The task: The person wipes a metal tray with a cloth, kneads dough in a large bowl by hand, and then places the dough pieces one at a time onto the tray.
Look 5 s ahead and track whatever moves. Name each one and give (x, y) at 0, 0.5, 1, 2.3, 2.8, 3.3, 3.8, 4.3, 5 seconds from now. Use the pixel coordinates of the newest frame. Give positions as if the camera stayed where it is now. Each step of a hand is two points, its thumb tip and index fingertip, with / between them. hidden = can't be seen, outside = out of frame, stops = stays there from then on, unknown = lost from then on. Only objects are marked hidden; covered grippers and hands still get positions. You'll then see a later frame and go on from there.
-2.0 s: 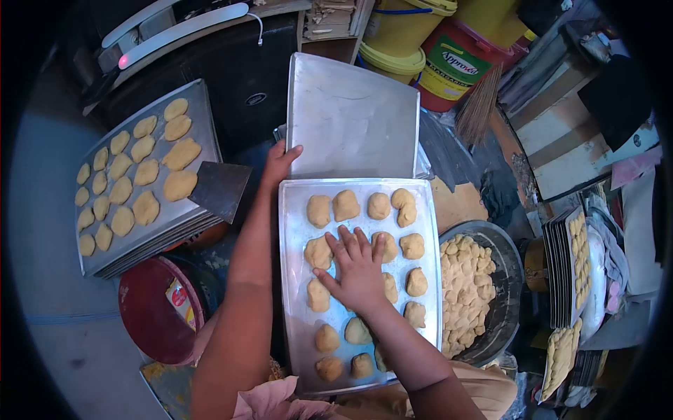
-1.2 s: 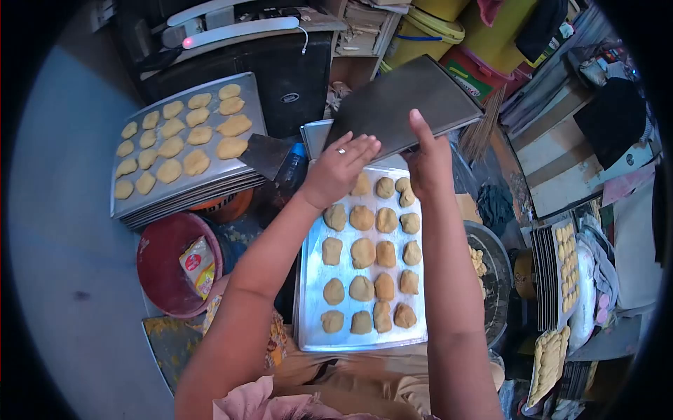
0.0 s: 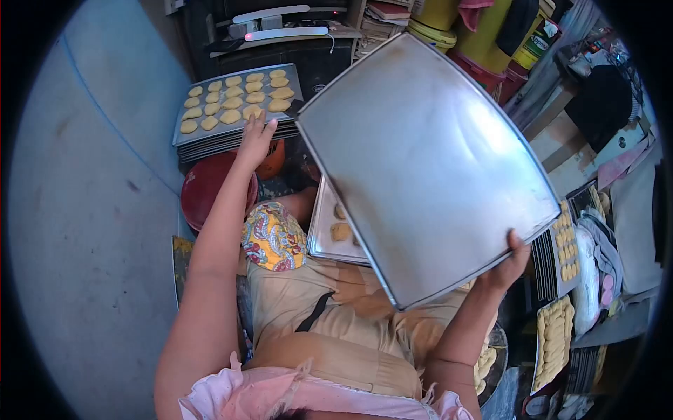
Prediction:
empty metal baking tray: (423, 168) (390, 163) (367, 192) (365, 181) (372, 176) (374, 171) (384, 168) (387, 167) (384, 173)
dark dough scraper: (293, 109) (293, 109) (293, 109) (293, 109) (293, 109) (293, 109) (387, 138) (381, 139) (386, 168)
yellow patterned cloth: (274, 236) (274, 236) (274, 236) (274, 236) (273, 235) hidden hidden hidden (265, 260)
left hand: (275, 120)/(263, 110) (319, 152)/(348, 172) (320, 196)/(317, 198) (325, 189)/(317, 190) (273, 228)/(270, 213) (367, 116)/(369, 114) (376, 152)/(389, 140) (373, 144)/(376, 134) (377, 182)/(379, 180)
right hand: (513, 234)/(517, 211) (397, 229)/(379, 217) (419, 217)/(437, 208) (399, 126)/(420, 108) (354, 166)/(374, 151) (354, 168)/(372, 154) (355, 172)/(364, 158) (358, 170)/(366, 156) (386, 185)/(386, 156)

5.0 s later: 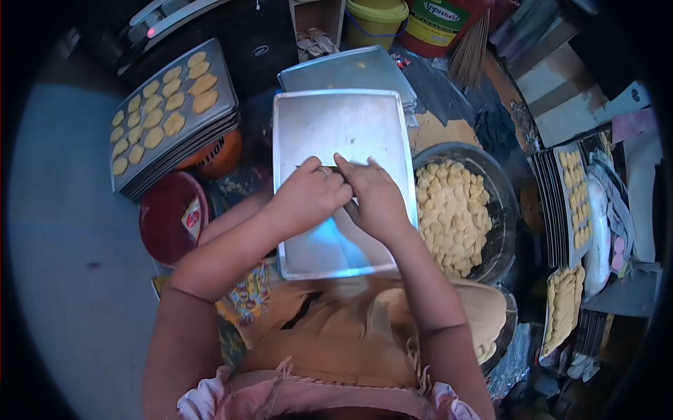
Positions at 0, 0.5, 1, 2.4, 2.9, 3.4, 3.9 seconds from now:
empty metal baking tray: (342, 181) (344, 186) hidden (331, 177) stops
dark dough scraper: (339, 187) (386, 269) (342, 124) (310, 229) (267, 114) (225, 106) (230, 106)
yellow patterned cloth: (249, 292) (249, 292) (249, 292) (249, 292) (250, 285) (230, 266) (312, 232)
left hand: (333, 198)/(336, 195) (315, 194)/(289, 163) unknown
right hand: (347, 196)/(340, 155) (398, 285)/(387, 268) (359, 131)/(344, 111) (319, 240)/(305, 213) (264, 112)/(274, 98) (224, 100)/(264, 81) (295, 265)/(303, 212)

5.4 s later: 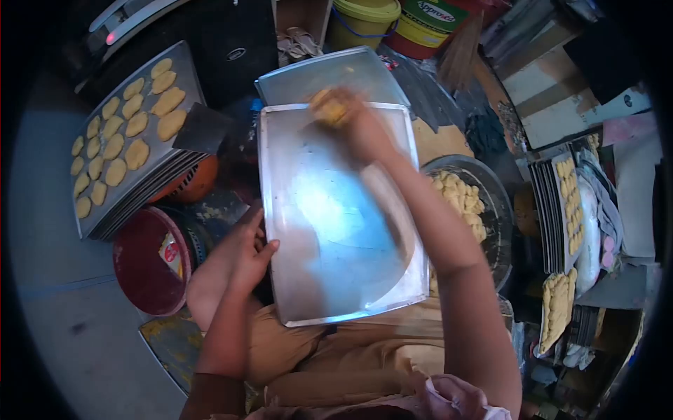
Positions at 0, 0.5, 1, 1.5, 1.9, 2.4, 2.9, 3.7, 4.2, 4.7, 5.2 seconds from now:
yellow patterned cloth: (330, 108) (406, 167) (280, 317) (281, 142) (238, 345) (272, 346) stops
left hand: (278, 245)/(262, 210) (276, 241)/(263, 217) (231, 228)/(229, 213) (185, 232)/(194, 220) (130, 285)/(131, 264) (450, 347)/(450, 333) (407, 268)/(397, 266) (426, 264)/(410, 260) (439, 265)/(424, 257) (418, 285)/(411, 269) (418, 265)/(404, 259)
right hand: (337, 119)/(334, 98) (411, 185)/(413, 159) (296, 345)/(265, 334) (275, 164)/(281, 145) (262, 380)/(226, 368) (460, 307)/(457, 281) (437, 271)/(453, 274) (442, 263)/(447, 273) (427, 253)/(439, 249) (439, 271)/(451, 274) (424, 272)/(431, 277)

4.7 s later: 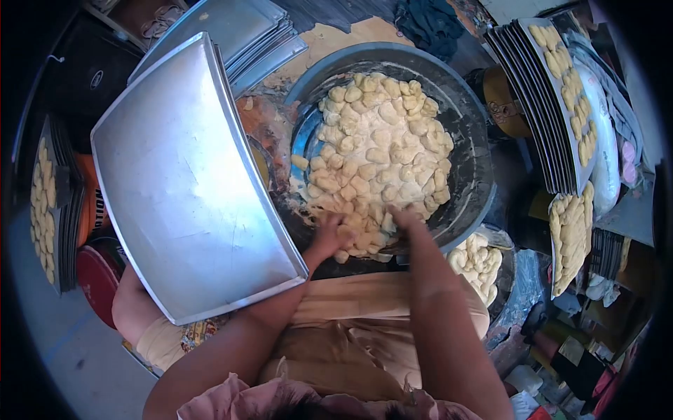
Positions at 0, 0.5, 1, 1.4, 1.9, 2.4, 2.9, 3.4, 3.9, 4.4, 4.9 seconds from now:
dough piece: hidden hidden hidden hidden hidden hidden (97, 218) (102, 143) stops
dough piece: hidden hidden hidden hidden hidden hidden hidden (110, 135) (109, 123) (113, 124) (122, 112)
dough piece: hidden hidden hidden hidden hidden hidden hidden hidden (168, 169) (162, 172) (148, 88)
left hand: (353, 234)/(344, 213) (344, 209)/(332, 201) (356, 240)/(330, 207) (347, 242)/(344, 207) (398, 237)/(394, 186) (174, 284)/(109, 230) (99, 226)/(95, 207) (101, 148)/(100, 140) (102, 145)/(93, 133) (104, 141)/(101, 120) (128, 128)/(134, 111)
right hand: (388, 206)/(412, 204) (377, 208)/(393, 210) (354, 213)/(385, 206) (351, 236)/(375, 204) (406, 218)/(417, 181) (157, 270)/(128, 195) (156, 224)/(140, 209) (112, 136)/(117, 114) (118, 120)/(114, 107) (143, 187)/(120, 169) (141, 112)/(135, 89)

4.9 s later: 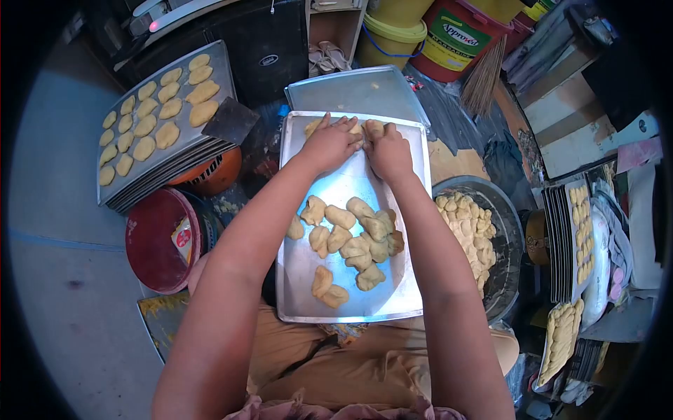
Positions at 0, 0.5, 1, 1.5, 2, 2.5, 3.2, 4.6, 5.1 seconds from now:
dough piece: (360, 208) (358, 209) (402, 137) stops
dough piece: (313, 210) (313, 210) (313, 210) (312, 212) (312, 174) (313, 172) stops
dough piece: (340, 216) (340, 216) (340, 216) (340, 218) (348, 165) stops
dough piece: (339, 238) (339, 238) (339, 238) (339, 238) (333, 243) (376, 168) (384, 166) (379, 171) (379, 171)
dough piece: (385, 219) (385, 219) (385, 219) (385, 219) (385, 219) (385, 219) (401, 171) stops
dough piece: (296, 226) (296, 226) (296, 226) (296, 226) (296, 226) (296, 226) (296, 226) (309, 208) (308, 209)
dough piece: (354, 248) (354, 248) (354, 248) (354, 248) (354, 248) (354, 248) (354, 248) (346, 241) (353, 209)
left hand: (354, 146)/(360, 137) (375, 153)/(381, 139) (364, 150)/(360, 135) (311, 227)/(315, 201) (310, 183)/(304, 170) (331, 174)/(335, 158) (382, 187)/(386, 177) (315, 222)/(318, 201) (307, 177)/(305, 159)
right hand: (370, 145)/(371, 123) (359, 220)/(357, 200) (400, 141)/(403, 128) (341, 217)/(337, 203) (332, 241)/(323, 223) (378, 165)/(384, 156) (406, 178)/(406, 162) (351, 243)/(347, 223) (361, 220)/(376, 204)

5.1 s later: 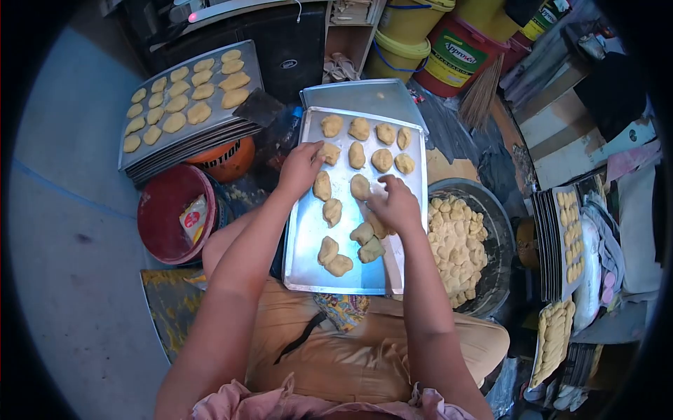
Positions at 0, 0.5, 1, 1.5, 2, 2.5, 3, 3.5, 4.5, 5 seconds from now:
dough piece: (322, 186) (322, 186) (323, 183) (329, 180) (329, 180) (329, 180) (329, 180) (329, 180) (330, 174) (330, 182)
dough piece: (376, 203) (384, 187) (388, 194) stops
dough piece: (381, 225) (381, 225) (409, 215) (408, 193) stops
dough piece: (332, 212) (332, 212) (332, 212) (338, 208) (335, 228) (332, 225) (329, 222) stops
dough piece: (362, 233) (362, 233) (362, 233) (362, 233) (362, 233) (350, 226) (357, 226) stops
dough piece: (370, 250) (370, 250) (370, 250) (370, 250) (370, 250) (377, 239) (385, 227) stops
dough piece: (379, 226) (379, 226) (379, 226) (379, 226) (403, 228) (407, 231) stops
left hand: (323, 158)/(321, 143) (365, 196)/(367, 186) (327, 191)/(323, 174) (339, 211)/(341, 193) (331, 234)/(338, 216) (342, 235)/(346, 218) (354, 234)/(360, 218) (370, 242)/(377, 225) (361, 201)/(359, 183) (327, 271)/(331, 250)
right hand: (367, 197)/(379, 186) (381, 192)/(391, 188) (414, 219)/(418, 207) (395, 213)/(403, 200) (402, 232)/(410, 223) (353, 238)/(363, 222) (376, 233)/(397, 222) (399, 234)/(410, 214) (388, 208)/(395, 187) (349, 277)/(354, 258)

